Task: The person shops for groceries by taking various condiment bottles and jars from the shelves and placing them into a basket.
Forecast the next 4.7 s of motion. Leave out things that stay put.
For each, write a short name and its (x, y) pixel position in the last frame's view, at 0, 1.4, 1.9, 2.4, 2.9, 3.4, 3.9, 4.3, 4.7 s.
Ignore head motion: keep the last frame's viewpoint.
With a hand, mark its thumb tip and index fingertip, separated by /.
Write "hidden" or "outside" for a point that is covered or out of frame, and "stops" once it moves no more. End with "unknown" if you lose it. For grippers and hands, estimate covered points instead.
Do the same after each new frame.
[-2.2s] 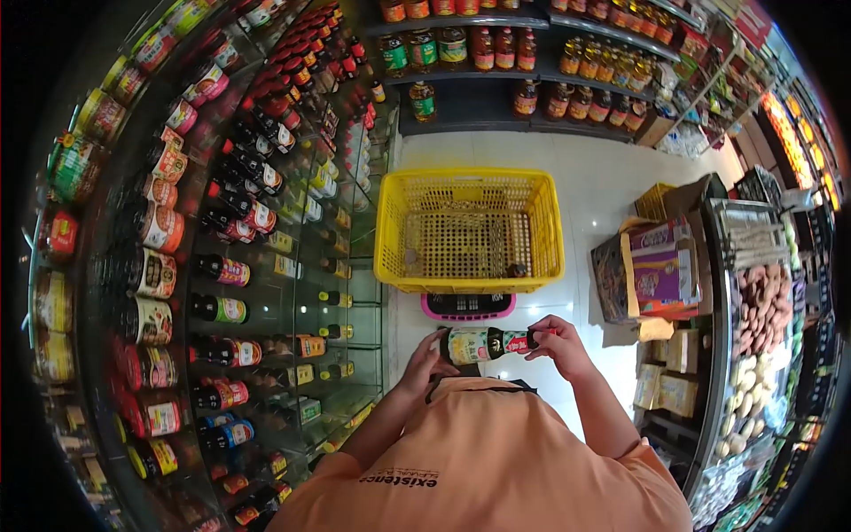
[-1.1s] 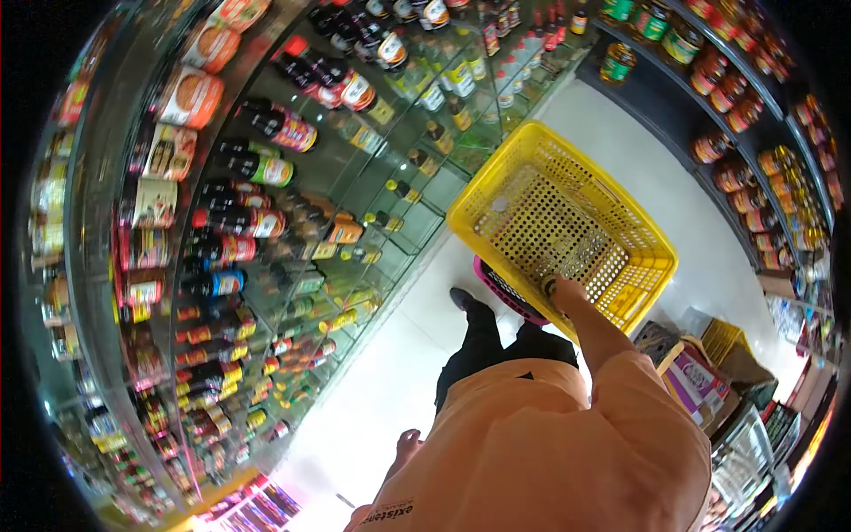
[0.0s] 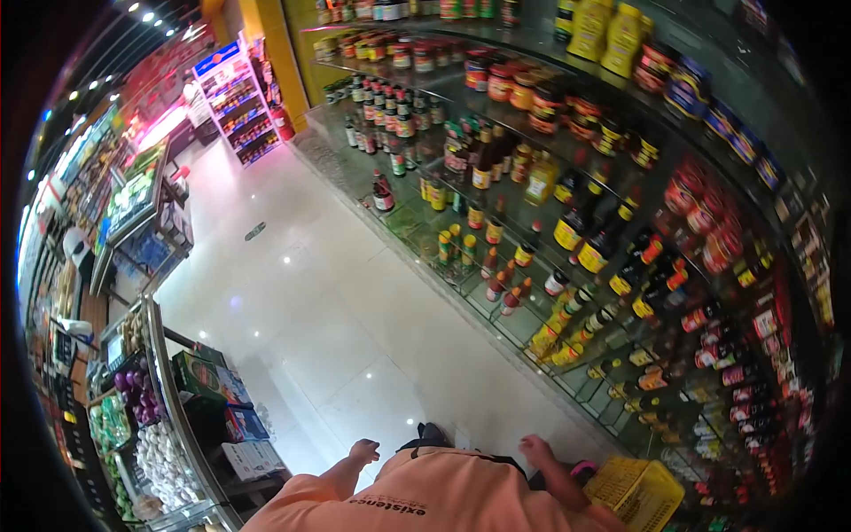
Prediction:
red-lidded jar with yellow label: hidden (377, 49) (377, 49) (377, 49) (377, 49) (375, 51) (365, 55) (336, 101) (335, 190)
left hand: (379, 444)/(378, 447) (334, 366)/(336, 371) (287, 314)/(290, 319) (269, 282)/(272, 286) (270, 247)/(272, 252) (283, 214)/(285, 219) (282, 184)/(283, 189) (300, 186)/(300, 192) (339, 194)/(339, 199)
right hand: (525, 446)/(528, 441) (457, 293)/(460, 296) (367, 213)/(370, 214) (346, 63)/(349, 55) (341, 50)/(345, 37) (359, 49)/(366, 38) (347, 52)/(359, 40) (328, 84)/(347, 84) (335, 176)/(345, 179)

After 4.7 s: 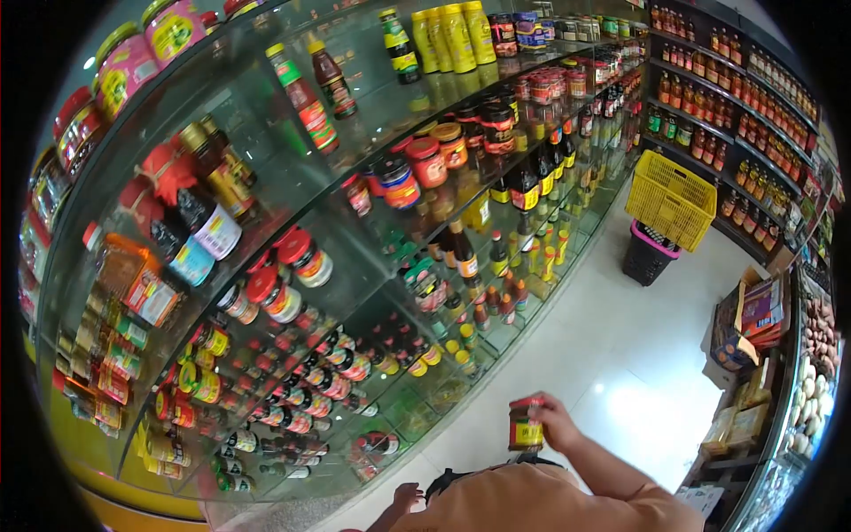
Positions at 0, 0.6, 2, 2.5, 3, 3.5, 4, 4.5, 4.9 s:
red-lidded jar with yellow label: (527, 424) (607, 349) (674, 193) (675, 158) (674, 184) (677, 205) stops
left hand: (414, 483)/(420, 485) (473, 400)/(472, 406) (664, 194)/(663, 198) (675, 157)/(674, 163) (675, 191)/(672, 190) (674, 211)/(673, 210) (670, 202)/(670, 204) (638, 211)/(635, 214) (649, 309)/(645, 314)
right hand: (531, 412)/(524, 403) (617, 336)/(609, 337) (671, 196)/(676, 189) (693, 191)/(696, 194) (695, 248)/(694, 256) (687, 237)/(686, 247) (708, 254)/(707, 261) (737, 278)/(735, 282) (721, 256)/(720, 260)

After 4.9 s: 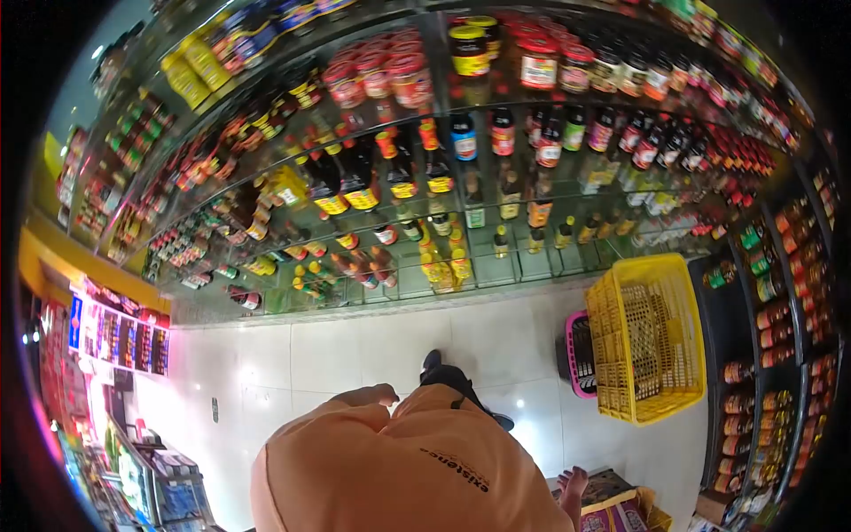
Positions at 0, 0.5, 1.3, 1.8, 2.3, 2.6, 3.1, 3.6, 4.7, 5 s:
large dark bottle with yellow label: (323, 184) (323, 184) (315, 213) (397, 348) (554, 407) (584, 384) (602, 307) (678, 302) (621, 324) hidden
left hand: (400, 402)/(398, 400) (351, 282)/(351, 280) (311, 215)/(301, 202) (380, 362)/(387, 339) (511, 406)/(537, 355) (546, 382)/(565, 344) (574, 285)/(590, 272) (538, 275)/(538, 267) (476, 394)/(473, 393) (474, 379)/(468, 379)
right hand: (574, 469)/(573, 468) (479, 460)/(483, 459) (425, 447)/(427, 445) (393, 372)/(422, 346) (598, 429)/(603, 424) (650, 398)/(646, 397) (662, 324)/(662, 315) (687, 305)/(694, 306) (625, 324)/(628, 321) (619, 335)/(620, 326)

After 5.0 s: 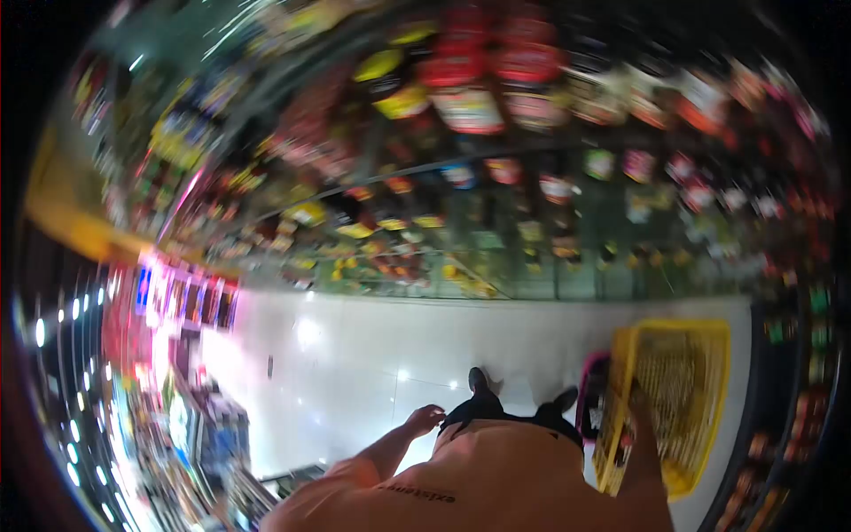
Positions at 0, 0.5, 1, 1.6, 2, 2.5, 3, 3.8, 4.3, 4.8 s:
black-lidded jar with red and black label: (216, 203) (216, 203) (214, 204) (326, 302) (432, 335) (659, 358) (649, 361) (631, 355) hidden hidden
left hand: (443, 414)/(442, 411) (261, 268)/(254, 272) (229, 215)/(217, 216) (334, 320)/(322, 287) (421, 359)/(418, 315) (470, 331)/(472, 321) (431, 402)/(429, 397) (425, 407)/(423, 405) (390, 340)/(390, 337) (177, 153)/(148, 150)
right hand: (626, 399)/(632, 388) (645, 418)/(651, 421) (514, 387)/(516, 383) (352, 329)/(361, 295) (456, 358)/(473, 317) (655, 381)/(672, 363) (638, 366)/(650, 356) (626, 361)/(633, 351) (643, 357)/(651, 359) (528, 381)/(526, 381)

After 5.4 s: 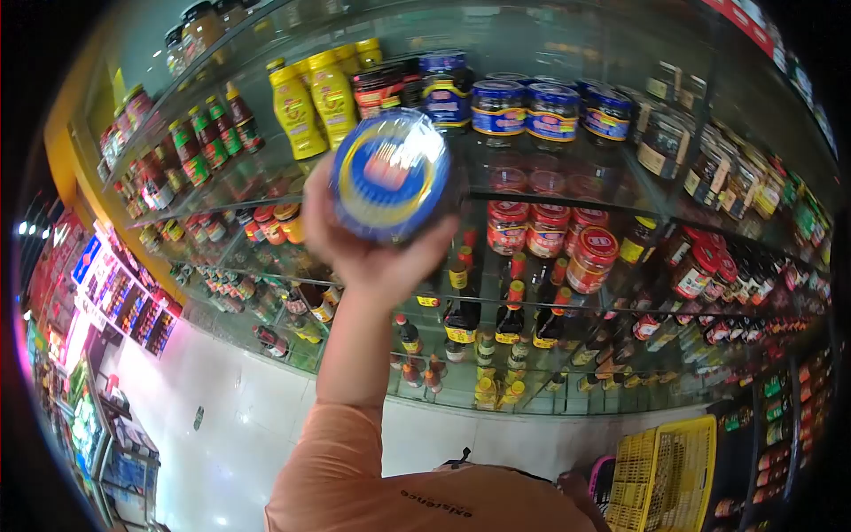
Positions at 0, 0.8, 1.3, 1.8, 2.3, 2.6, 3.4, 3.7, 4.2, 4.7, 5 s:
blue-lidded jar with blue label: (391, 177) (628, 463) (690, 449) (652, 441) (643, 444) (643, 443) hidden hidden hidden hidden hidden
small glass bottle with gold cap: hidden hidden hidden hidden hidden hidden (460, 348) (460, 348) (471, 349) (499, 431) (581, 453)
left hand: (460, 225)/(369, 171) (623, 475)/(642, 450) (555, 482)/(553, 472) (496, 526)/(489, 522) outside (493, 530)/(487, 528) (459, 479)/(457, 479) (465, 402)/(459, 393) (496, 353)/(490, 339) (519, 440)/(516, 427) (586, 464)/(595, 437)
right hand: (559, 480)/(557, 482) (640, 473)/(644, 448) (694, 458)/(698, 450) (654, 447)/(662, 439) (641, 447)/(649, 435) (639, 445)/(644, 441) (641, 478)/(655, 469) (588, 502)/(598, 494) (553, 513)/(557, 511) (555, 463)/(559, 454) (596, 465)/(608, 452)

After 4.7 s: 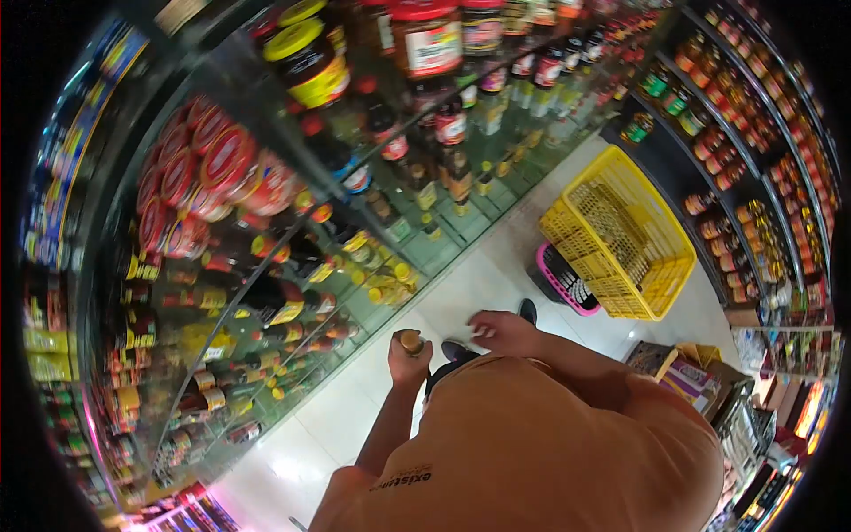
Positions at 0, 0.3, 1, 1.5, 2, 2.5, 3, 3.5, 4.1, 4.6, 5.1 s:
small glass bottle with gold cap: (411, 343) (496, 304) (670, 243) (644, 271) (640, 281) hidden hidden hidden hidden hidden hidden
yellow squeeze bottle with red neck band: (384, 293) (384, 293) (384, 293) (384, 293) (384, 293) (384, 293) (384, 293) (384, 293) (388, 303) (476, 305) (591, 231)
left hand: (428, 344)/(414, 335) (510, 317)/(491, 288) (514, 331)/(506, 319) (500, 364)/(490, 357) (498, 365)/(489, 362) (468, 389)/(461, 387) (407, 380)/(397, 376) (395, 325)/(371, 305) (394, 315)/(383, 303) (476, 309)/(458, 292) (596, 271)/(578, 242)
right hand: (477, 345)/(474, 328) (515, 325)/(517, 296) (675, 244)/(678, 238) (648, 269)/(651, 267) (641, 278)/(644, 276) (644, 247)/(648, 241) (557, 330)/(555, 326) (551, 369)/(555, 365) (568, 356)/(569, 351) (522, 296)/(515, 267) (634, 202)/(625, 182)

